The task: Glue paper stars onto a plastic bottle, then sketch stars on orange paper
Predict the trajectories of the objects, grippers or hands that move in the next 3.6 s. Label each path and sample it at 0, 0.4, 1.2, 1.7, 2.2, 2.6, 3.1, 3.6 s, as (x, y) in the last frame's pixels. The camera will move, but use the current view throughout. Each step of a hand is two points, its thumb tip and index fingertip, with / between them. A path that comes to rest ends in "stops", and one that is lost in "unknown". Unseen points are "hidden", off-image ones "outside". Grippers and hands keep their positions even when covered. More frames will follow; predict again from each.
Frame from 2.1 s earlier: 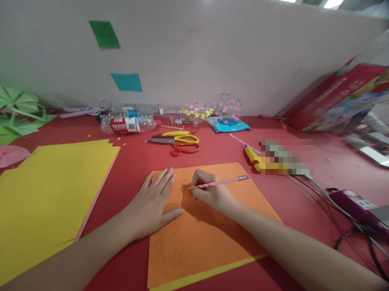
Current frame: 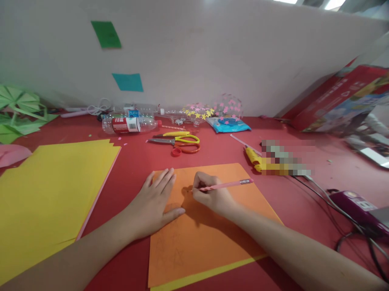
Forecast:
orange paper sheet: (208, 221) (208, 221) (208, 221) (208, 221) (205, 210) stops
right hand: (196, 192)/(199, 192) (198, 191)/(202, 191) (195, 198)/(198, 197) (193, 185)/(198, 189) (194, 196)/(193, 194) (195, 200)/(197, 200) (194, 198)/(197, 198) (194, 192)/(197, 194)

